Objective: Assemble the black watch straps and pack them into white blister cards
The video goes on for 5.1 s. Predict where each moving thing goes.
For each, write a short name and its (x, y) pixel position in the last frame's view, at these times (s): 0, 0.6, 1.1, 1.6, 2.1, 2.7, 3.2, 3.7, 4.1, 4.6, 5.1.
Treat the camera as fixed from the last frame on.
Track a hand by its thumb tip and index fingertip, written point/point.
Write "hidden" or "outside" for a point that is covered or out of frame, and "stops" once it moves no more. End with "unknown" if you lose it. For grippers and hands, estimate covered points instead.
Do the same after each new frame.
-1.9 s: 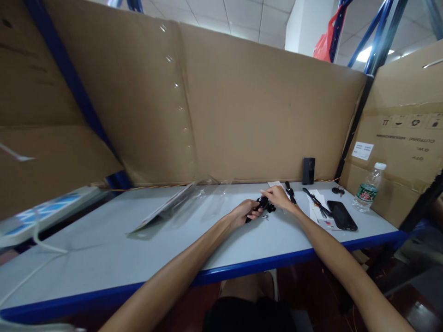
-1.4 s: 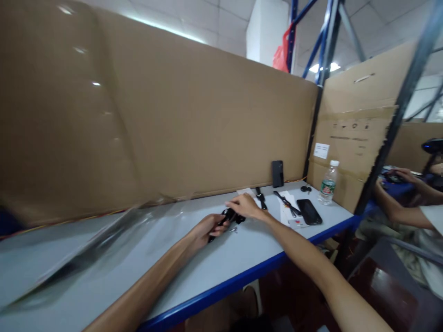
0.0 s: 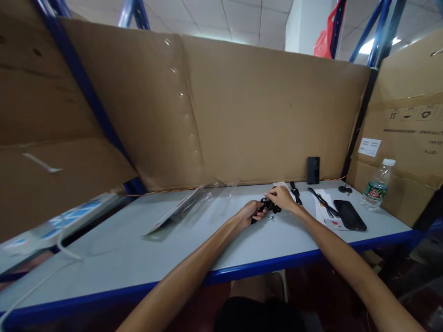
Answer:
black watch with strap: (265, 205) (264, 191) stops
left hand: (266, 206)/(265, 204) (266, 193)/(262, 196) (267, 191)/(265, 196) (266, 192)/(264, 181) (266, 191)/(263, 180) (267, 192)/(264, 181) (267, 192)/(266, 183) (268, 192)/(266, 193) stops
right hand: (265, 194)/(269, 201) (271, 189)/(272, 191) (267, 192)/(270, 194) (268, 191)/(271, 193) (268, 191)/(271, 193) (268, 192)/(271, 194) (268, 192)/(271, 194) (268, 191)/(271, 194) (267, 191)/(270, 193) (268, 191)/(270, 193) (267, 191)/(263, 187)

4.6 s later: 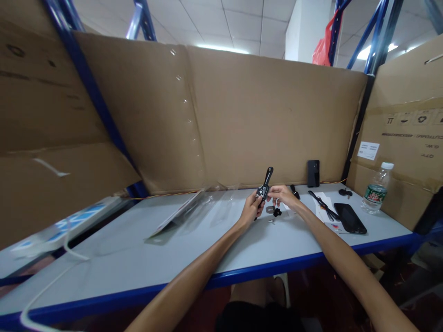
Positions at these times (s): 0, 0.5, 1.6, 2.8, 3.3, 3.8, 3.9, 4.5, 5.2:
left hand: (267, 194)/(264, 197) (266, 196)/(266, 195) (259, 201)/(264, 191) (256, 205)/(263, 186) (257, 204)/(263, 189) (267, 196)/(263, 198) (267, 197)/(263, 196) (265, 200)/(264, 200) (265, 201)/(265, 203)
right hand: (267, 195)/(270, 197) (267, 195)/(262, 190) (264, 191)/(265, 196) (263, 191)/(265, 199) (264, 195)/(264, 200) (270, 189)/(270, 195) (272, 187)/(270, 192) (266, 200)/(262, 192) (265, 202)/(265, 196)

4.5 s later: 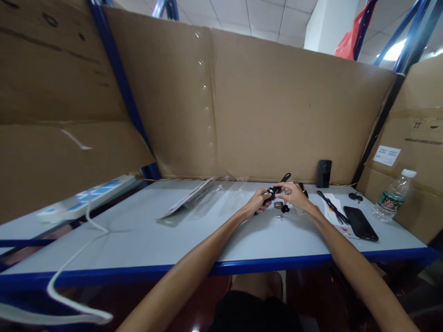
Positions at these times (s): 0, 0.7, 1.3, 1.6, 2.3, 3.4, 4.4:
left hand: (275, 195)/(274, 195) (274, 196)/(274, 198) (271, 189)/(270, 191) (274, 191)/(274, 193) (273, 191)/(273, 184) (276, 193)/(276, 194) (276, 192)/(276, 195)
right hand: (276, 196)/(272, 187) (275, 197)/(275, 192) (279, 186)/(279, 186) (278, 188)/(279, 190) (275, 188)/(277, 195) (275, 188)/(278, 194) (278, 186)/(278, 192)

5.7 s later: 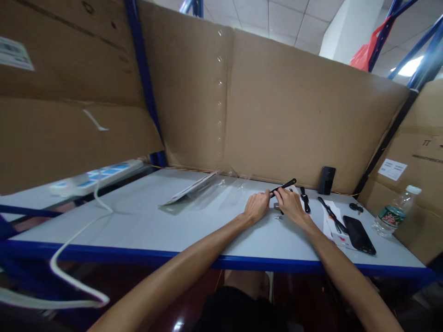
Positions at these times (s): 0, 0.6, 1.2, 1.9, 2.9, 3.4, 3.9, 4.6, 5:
black watch with strap: (275, 192) (273, 187) (269, 197) (291, 186) (288, 193) stops
left hand: (270, 196)/(269, 198) (271, 190)/(270, 199) (268, 199)/(269, 205) (272, 199)/(270, 206) (259, 211)/(264, 211) stops
right hand: (275, 193)/(276, 196) (275, 190)/(273, 200) (270, 203)/(270, 203) (304, 191)/(304, 194) unknown

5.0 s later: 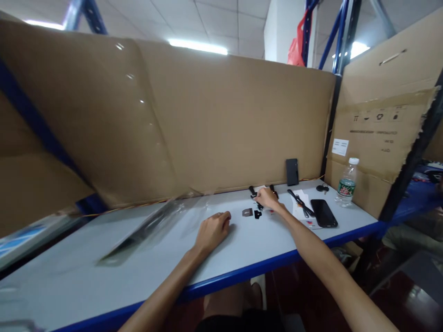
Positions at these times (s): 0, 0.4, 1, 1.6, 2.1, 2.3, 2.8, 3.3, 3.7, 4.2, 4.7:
black watch with strap: (300, 202) (296, 196) (281, 193) (212, 205) (197, 211) (197, 210) (201, 210) (202, 210) (209, 211) stops
small gray square watch cover: (247, 212) (247, 212) (247, 212) (247, 212) (249, 212) (250, 211) (240, 205) (233, 202) (236, 203) (236, 203) (231, 203)
left hand: (225, 220)/(230, 220) (225, 220)/(230, 220) (225, 216)/(232, 214) (235, 198)/(232, 205) (231, 199)/(232, 204) (227, 199)/(232, 206) (229, 200)/(231, 207) (229, 198)/(232, 211) (239, 203)/(238, 211) (238, 203)/(236, 211) (235, 203)/(231, 210)
right hand: (255, 197)/(258, 199) (293, 193)/(292, 192) (279, 181)/(280, 184) (254, 196)/(254, 199) (251, 217)/(248, 207) (251, 216)/(252, 210) (237, 204)/(244, 203) (237, 204)/(242, 205) (239, 204)/(243, 205) (240, 201)/(243, 204) (265, 211)/(257, 209)

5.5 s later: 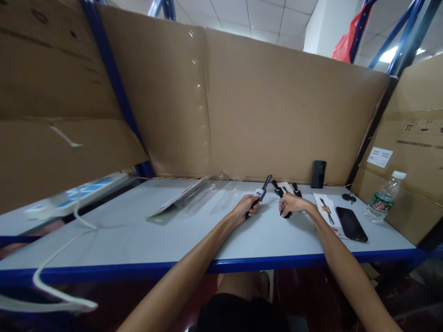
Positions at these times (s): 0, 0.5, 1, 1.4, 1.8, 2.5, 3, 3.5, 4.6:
black watch with strap: (260, 195) (259, 195) (262, 200) (262, 201) (263, 199) (265, 196) (265, 197) (265, 198) (261, 205)
small black plastic watch part: (287, 213) (277, 198) (264, 197) (264, 198) (264, 197) (264, 196) (264, 195) (264, 196) hidden
right hand: (284, 217)/(281, 212) (277, 198)/(277, 195) (267, 193)/(269, 192) (268, 194)/(267, 194) (269, 189)/(271, 192) (282, 202)/(277, 202) (284, 204)/(278, 205) (282, 206)/(276, 207) (265, 195)/(262, 198)

